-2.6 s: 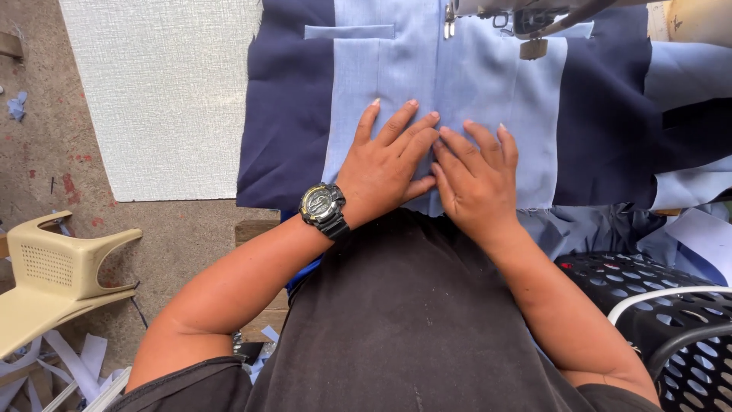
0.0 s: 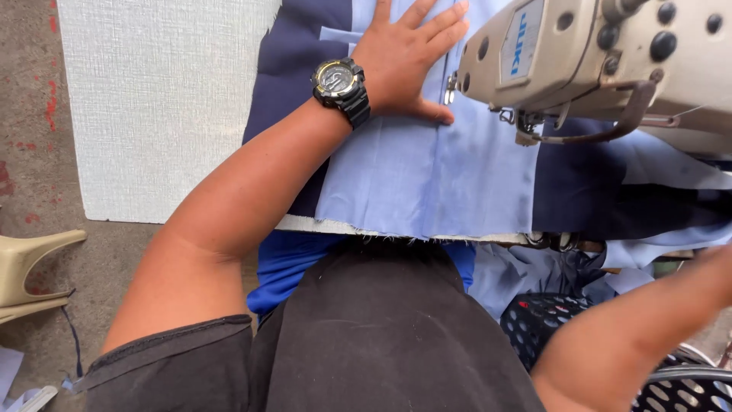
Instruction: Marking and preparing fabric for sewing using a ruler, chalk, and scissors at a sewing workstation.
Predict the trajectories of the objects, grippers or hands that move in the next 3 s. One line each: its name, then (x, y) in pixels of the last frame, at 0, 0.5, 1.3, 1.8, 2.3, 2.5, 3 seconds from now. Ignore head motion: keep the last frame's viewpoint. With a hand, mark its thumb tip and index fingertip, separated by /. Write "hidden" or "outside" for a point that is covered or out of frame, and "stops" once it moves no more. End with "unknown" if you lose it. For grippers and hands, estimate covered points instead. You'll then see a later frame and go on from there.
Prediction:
light blue and navy garment panel with welt pockets: (435, 132) (438, 112) (437, 111) (434, 105) (442, 109) stops
left hand: (453, 122)/(465, 18) (463, 112)/(472, 10) (419, 179)/(416, 109) (459, 177)/(458, 177) (435, 169)/(444, 155) (413, 166)/(417, 144) (429, 211)/(435, 191)

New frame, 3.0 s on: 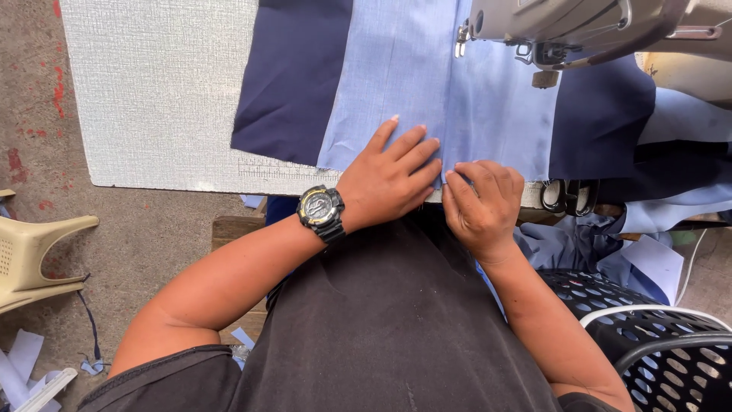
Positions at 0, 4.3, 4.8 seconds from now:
light blue and navy garment panel with welt pockets: (440, 78) (241, 56) (243, 79)
black tailor's scissors: (566, 196) (566, 196) (614, 161)
left hand: (433, 184)/(439, 162) (262, 55)/(163, 4) (307, 116)/(231, 42)

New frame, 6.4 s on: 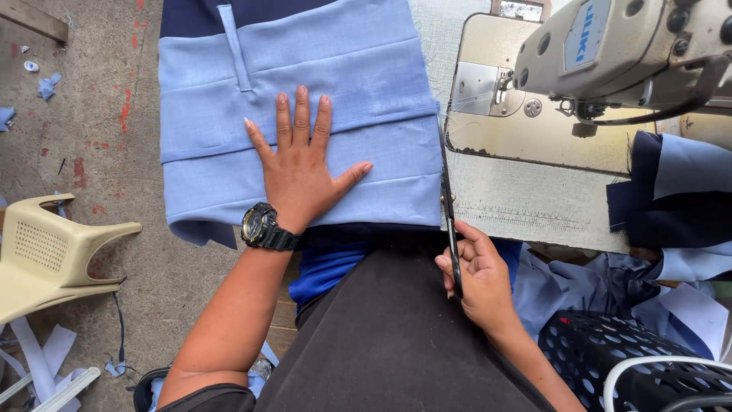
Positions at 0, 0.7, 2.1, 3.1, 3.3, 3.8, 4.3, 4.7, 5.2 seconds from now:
light blue and navy garment panel with welt pockets: (300, 120) (300, 125) (291, 117) (309, 110) (308, 115) (304, 115) (288, 137) (307, 134) (309, 95)
black tailor's scissors: (448, 204) (448, 194) (576, 163) (587, 165) stops
left hand: (371, 167)/(325, 98) (371, 173)/(327, 103) (309, 151)/(248, 88) (140, 207)/(190, 203) (114, 239)/(162, 232) (46, 258)/(94, 251) (23, 280)/(61, 278) (242, 140)/(162, 118) (275, 118)/(202, 79)
right hand: (441, 260)/(454, 223) (442, 248)/(454, 210) (551, 223)/(576, 190) (369, 186)/(389, 118) (370, 185)/(391, 116) (368, 184)/(389, 117) (364, 183)/(387, 118) (408, 180)/(443, 121) (431, 184)/(476, 131)

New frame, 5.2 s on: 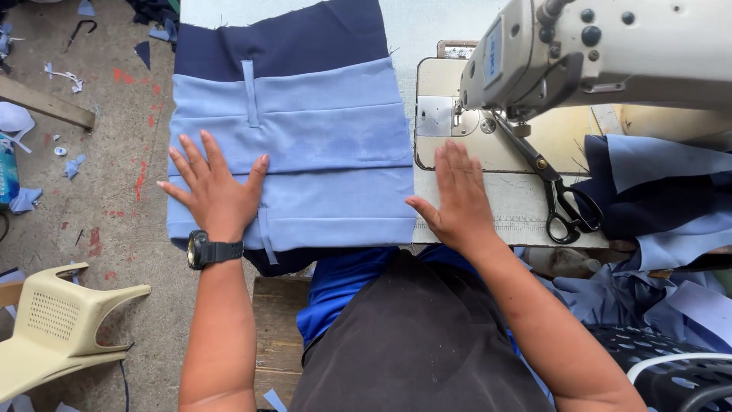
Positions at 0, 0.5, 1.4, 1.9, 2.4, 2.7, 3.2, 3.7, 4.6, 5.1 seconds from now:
light blue and navy garment panel with welt pockets: (292, 137) (287, 143) (281, 144) (282, 145) (282, 149) (285, 146) (285, 146) (286, 139) (309, 180) (327, 297)
left hand: (263, 158)/(202, 133) (265, 154)/(200, 130) (266, 151)/(200, 128) (268, 150)/(202, 128) (266, 151)/(201, 128) (266, 151)/(201, 128) (267, 151)/(201, 128) (265, 151)/(199, 128) (235, 241)/(228, 220) (183, 355)/(180, 348)
right hand: (407, 201)/(438, 150) (374, 165)/(405, 108) (410, 222)/(439, 160) (395, 191)/(419, 139) (400, 218)/(432, 159) (416, 195)/(437, 148) (403, 201)/(436, 148) (374, 119)/(405, 67) (371, 229)/(374, 223) (462, 333)/(455, 326)

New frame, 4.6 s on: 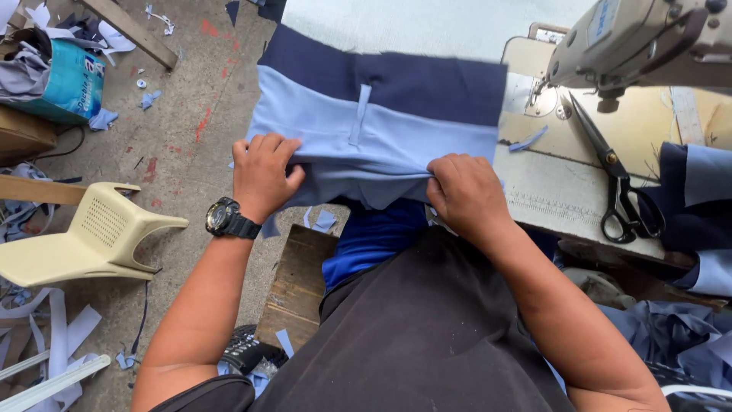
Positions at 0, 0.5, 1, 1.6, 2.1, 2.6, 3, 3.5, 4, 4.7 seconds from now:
light blue and navy garment panel with welt pockets: (375, 132) (376, 235) (419, 259) (380, 221) stops
light blue sleeve piece with navy cuff: hidden hidden hidden outside outside outside (528, 206) (381, 138) (389, 124) (379, 108)
thin light blue fabric scrap: (527, 141) (527, 141) (527, 141) (527, 141) (527, 141) (527, 141) (527, 141) (527, 141) (563, 153) hidden
left hand: (297, 168)/(297, 146) (241, 242)/(242, 233) (336, 228)/(332, 203) (574, 273)/(581, 254) (687, 272)/(698, 261) outside (467, 233)/(462, 233) (322, 71)/(321, 69) (424, 99)/(393, 47) (404, 113)/(383, 63)
right hand: (429, 180)/(432, 174) (507, 274)/(502, 265) (514, 236)/(522, 223) outside outside outside/(708, 293) (628, 204)/(608, 197) (486, 140)/(482, 131) (556, 179)/(559, 169) (519, 154)/(548, 123)

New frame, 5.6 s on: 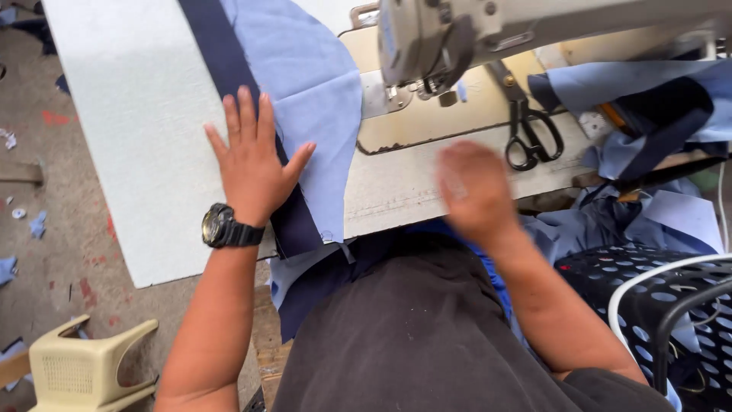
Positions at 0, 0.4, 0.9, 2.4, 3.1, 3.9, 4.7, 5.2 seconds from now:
light blue sleeve piece with navy cuff: (286, 114) (280, 104) (286, 95) (286, 95) (286, 95) (286, 95) (290, 113) (292, 110)
light blue sleeve piece with navy cuff: (629, 94) (644, 93) (685, 103) (726, 98) (703, 101) (678, 109) (678, 109) hidden
steel ruler: (583, 114) (583, 114) (583, 114) (583, 114) (583, 114) (583, 114) (544, 67) (571, 108)
red tailor's chalk: hidden hidden hidden hidden (607, 85) (648, 95) hidden hidden
left hand: (310, 139)/(263, 92) (319, 142)/(262, 108) (325, 142)/(268, 110) (326, 141)/(268, 109) (322, 142)/(268, 111) (321, 143)/(268, 112) (300, 179)/(263, 145) (207, 75)/(174, 46)
right hand: (443, 171)/(441, 159) (611, 74)/(608, 109) outside outside (633, 101)/(633, 115) (646, 103)/(646, 105) (550, 76)/(558, 73) (584, 105)/(580, 104)

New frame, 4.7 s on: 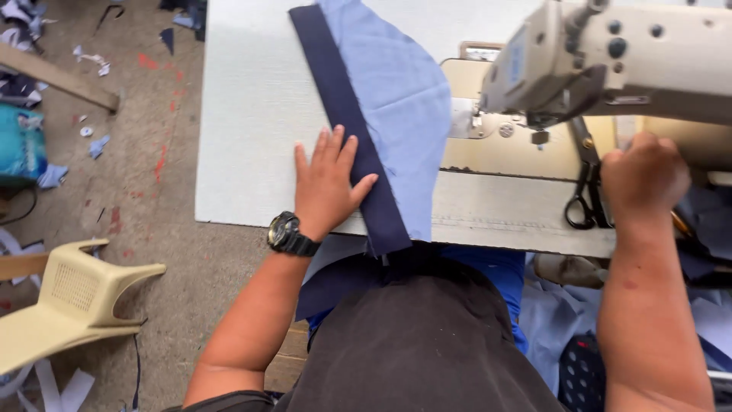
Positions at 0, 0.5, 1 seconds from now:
light blue sleeve piece with navy cuff: (383, 114) (380, 114) (364, 108)
steel ruler: (626, 143) (645, 186) (507, 261)
left hand: (372, 174)/(351, 135) (324, 62)/(305, 32) (336, 214)/(355, 193)
right hand: (625, 154)/(633, 154) (653, 189)/(647, 187) (544, 305)/(536, 292)

